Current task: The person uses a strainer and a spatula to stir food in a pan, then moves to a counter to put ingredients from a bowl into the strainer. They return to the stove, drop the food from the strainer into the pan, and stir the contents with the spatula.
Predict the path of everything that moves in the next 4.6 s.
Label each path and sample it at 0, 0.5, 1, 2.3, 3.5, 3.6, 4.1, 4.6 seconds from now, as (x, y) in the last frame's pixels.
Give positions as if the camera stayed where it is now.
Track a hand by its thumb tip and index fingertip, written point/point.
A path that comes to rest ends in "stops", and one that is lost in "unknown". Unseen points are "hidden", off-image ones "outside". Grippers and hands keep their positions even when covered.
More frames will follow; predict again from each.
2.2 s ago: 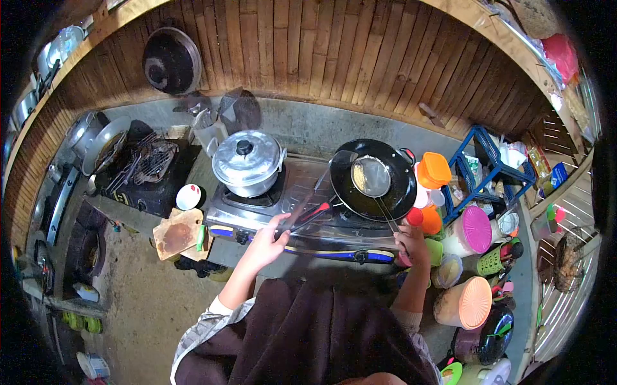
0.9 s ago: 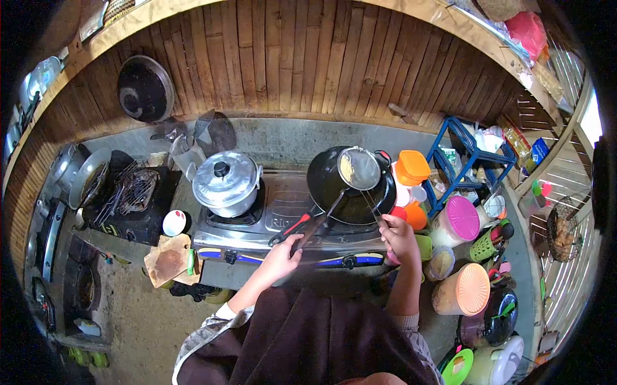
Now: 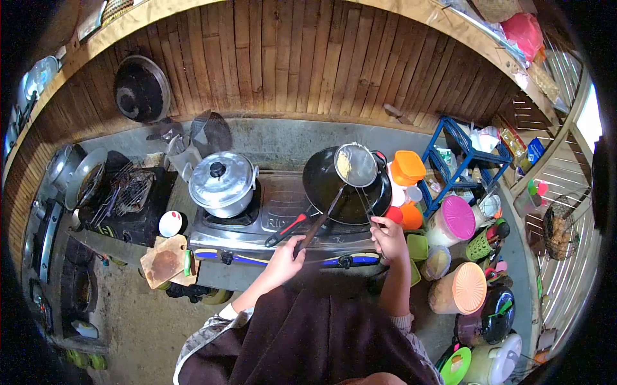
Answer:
wire mesh strainer: (356, 167) (353, 166) (356, 167) (368, 169) (360, 176) (362, 171) (365, 174) (362, 169)
metal spatula with long dark handle: (323, 218) (324, 219) (326, 219) (321, 208) (316, 206) (316, 205) (311, 208) (318, 208)
right hand: (372, 226)/(372, 218) (371, 230)/(370, 221) (374, 229)/(373, 222) (379, 234)/(378, 225) (375, 240)/(373, 230) (380, 234)/(378, 224) (383, 229)/(382, 216) (384, 225)/(383, 210)

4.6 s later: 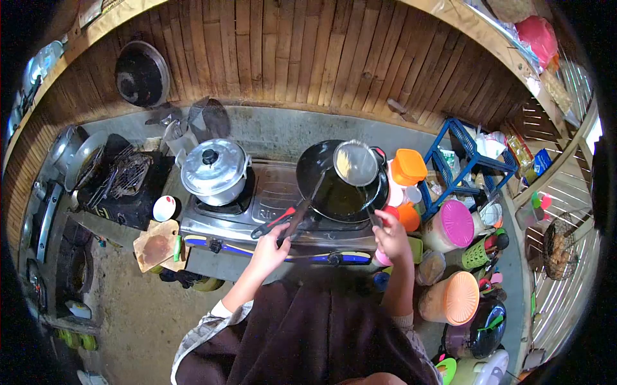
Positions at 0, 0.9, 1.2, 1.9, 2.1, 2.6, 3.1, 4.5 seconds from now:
wire mesh strainer: (356, 165) (359, 148) (356, 153) (347, 160) (343, 169) (339, 172) (338, 177) (345, 170)
metal spatula with long dark handle: (307, 203) (310, 204) (310, 205) (305, 203) (306, 206) (306, 213) (311, 211) (336, 207)
left hand: (289, 236)/(286, 222) (290, 237)/(289, 222) (291, 238)/(290, 223) (289, 238)/(287, 224) (289, 238)/(287, 224) (290, 244)/(288, 230) (295, 240)/(293, 226) (281, 226)/(275, 202)
right hand: (375, 226)/(376, 210) (380, 221)/(379, 206) (376, 224)/(376, 208) (372, 228)/(371, 215) (370, 232)/(369, 220) (366, 234)/(365, 222) (364, 238)/(363, 226) (357, 233)/(359, 223)

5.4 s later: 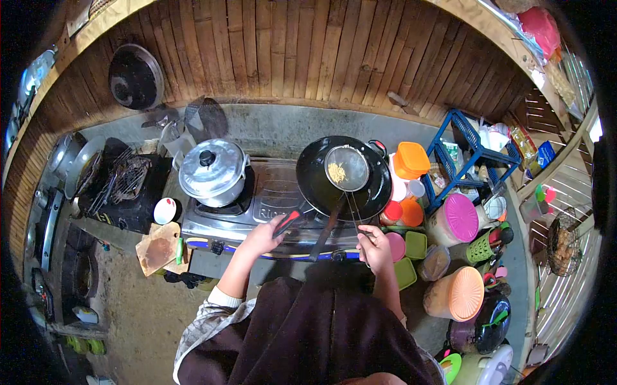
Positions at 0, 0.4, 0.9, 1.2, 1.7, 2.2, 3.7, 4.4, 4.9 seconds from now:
wire mesh strainer: (346, 169) (342, 165) (328, 168) (314, 157) (320, 164) (323, 166) (329, 173) (336, 182) (336, 183)
metal spatula with long dark handle: (335, 212) (335, 212) (335, 212) (335, 212) (335, 213) (359, 214) stops
left hand: (283, 234)/(283, 212) (305, 221)/(304, 213) (328, 230)/(332, 235) (311, 224)/(317, 229) (301, 221)/(310, 224) (304, 220)/(313, 223) (307, 224)/(315, 227) (312, 233)/(320, 237) (313, 234)/(322, 238)
right hand: (360, 233)/(360, 226) (355, 238)/(352, 228) (322, 246)/(319, 239) (334, 239)/(328, 231) (319, 239)/(334, 218) (355, 249)/(365, 232) (354, 257)/(363, 244) (359, 252)/(369, 238) (356, 255)/(367, 239)

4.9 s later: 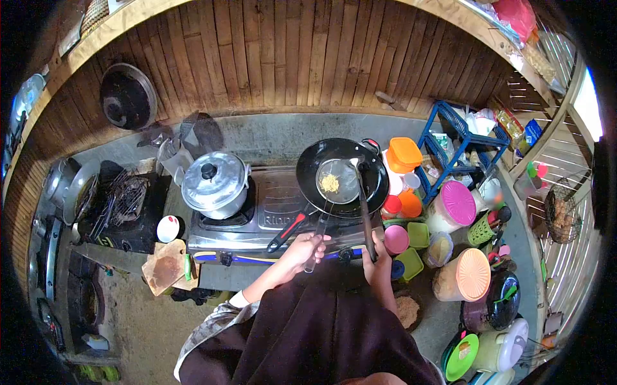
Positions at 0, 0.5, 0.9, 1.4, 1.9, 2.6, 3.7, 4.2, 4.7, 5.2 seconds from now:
wire mesh strainer: (338, 182) (335, 182) (338, 183) (340, 183) (334, 183) (330, 175) hidden (331, 176) (327, 170) (328, 176)
metal spatula with long dark handle: (364, 206) (360, 209) (370, 208) (371, 206) (372, 206) (377, 209) (371, 206) (364, 210) stops
right hand: (365, 249)/(374, 232) (365, 254)/(372, 237) (370, 250)/(379, 234) (370, 245)/(379, 229) (379, 252)/(386, 234) (385, 255)/(391, 236) (381, 256)/(386, 236) (380, 257)/(384, 242) (375, 247)/(375, 233) (371, 245)/(371, 231)

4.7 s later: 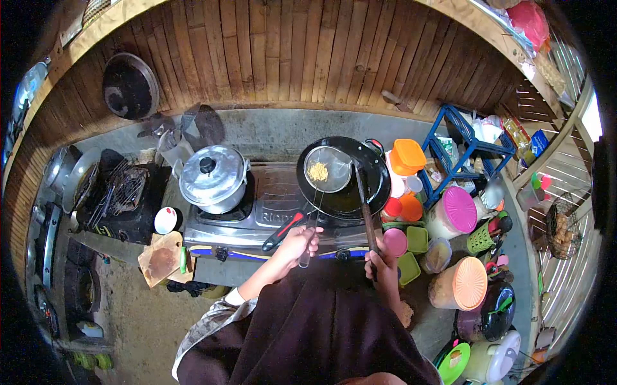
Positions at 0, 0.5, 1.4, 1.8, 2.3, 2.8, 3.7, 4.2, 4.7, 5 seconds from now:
wire mesh strainer: (328, 170) (329, 176) (326, 175) (328, 179) (331, 181) (319, 179) (312, 172) (317, 177) (317, 174) (319, 170)
metal spatula with long dark handle: (365, 209) (361, 210) (372, 208) (369, 208) (373, 210) (375, 222) (361, 204) (358, 205) (359, 210) (359, 210)
left hand: (313, 226)/(321, 230) (313, 229)/(322, 232) (310, 227)/(319, 231) (311, 231)/(318, 234) (312, 233)/(320, 237) (306, 230)/(315, 231) (286, 227)/(294, 229) (289, 230)/(298, 232) (291, 229)/(299, 231) (279, 219)/(285, 227)
right hand: (372, 251)/(374, 237) (369, 250)/(369, 235) (375, 250)/(377, 236) (373, 251)/(374, 243) (377, 252)/(379, 239) (383, 264)/(388, 248) (364, 229)/(368, 222) (362, 226)/(366, 222) (347, 255)/(351, 260) (339, 256)/(345, 261)

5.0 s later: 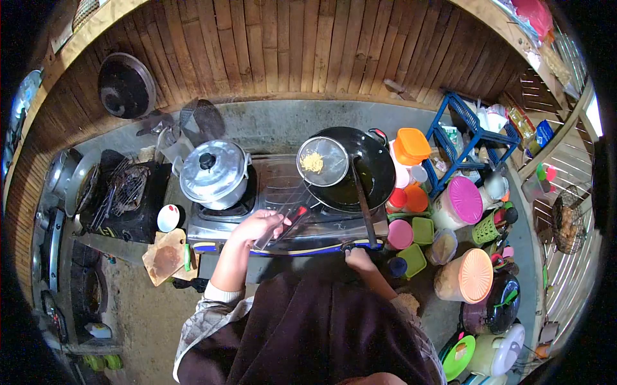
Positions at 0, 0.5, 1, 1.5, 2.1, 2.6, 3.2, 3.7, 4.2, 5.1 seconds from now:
wire mesh strainer: (322, 163) (333, 163) (342, 168) (345, 171) (343, 172) (338, 169) stops
left hand: (281, 214)/(288, 222) (282, 208)/(287, 216) (287, 210)/(293, 219) (293, 212)/(297, 221) stops

